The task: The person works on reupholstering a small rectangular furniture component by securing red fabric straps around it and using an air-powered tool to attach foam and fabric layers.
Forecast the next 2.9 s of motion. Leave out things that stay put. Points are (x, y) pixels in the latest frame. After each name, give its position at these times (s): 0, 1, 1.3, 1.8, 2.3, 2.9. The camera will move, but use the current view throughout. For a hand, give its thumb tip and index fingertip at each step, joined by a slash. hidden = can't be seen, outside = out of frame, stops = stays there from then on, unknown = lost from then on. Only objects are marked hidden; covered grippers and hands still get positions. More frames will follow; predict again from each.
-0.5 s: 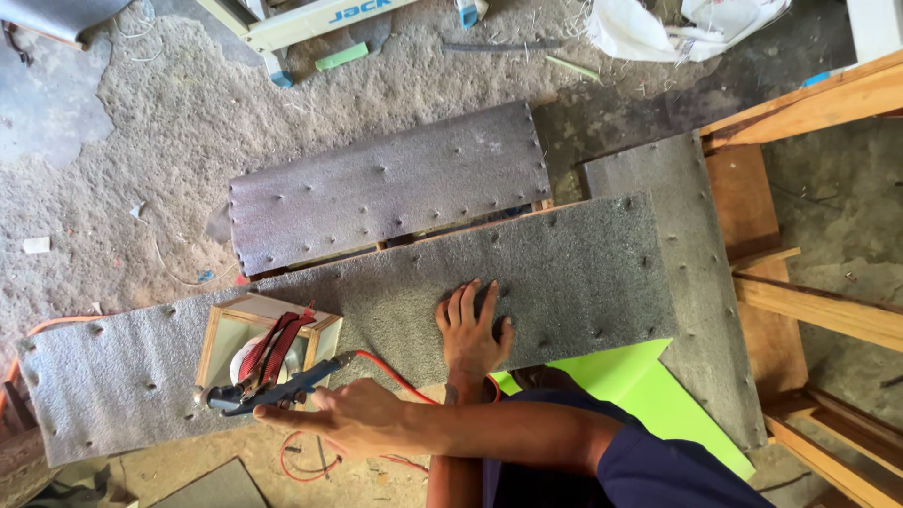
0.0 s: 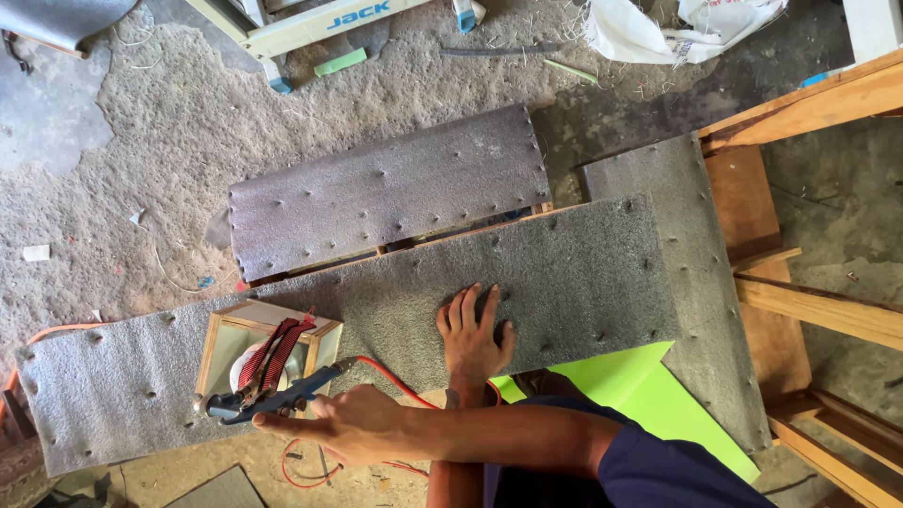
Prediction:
blue pneumatic staple gun: (265, 401) (279, 382) (278, 381) (279, 386) (264, 414) (264, 414)
left hand: (507, 324)/(495, 289) (511, 325)/(501, 289) (510, 326)/(501, 291) (510, 325)/(500, 290) (513, 308)/(502, 271) (536, 352)/(536, 324)
right hand: (322, 442)/(262, 423) (308, 441)/(258, 417) (299, 441)/(254, 413) (302, 426)/(257, 412) (350, 419)/(310, 400) (628, 353)/(639, 311)

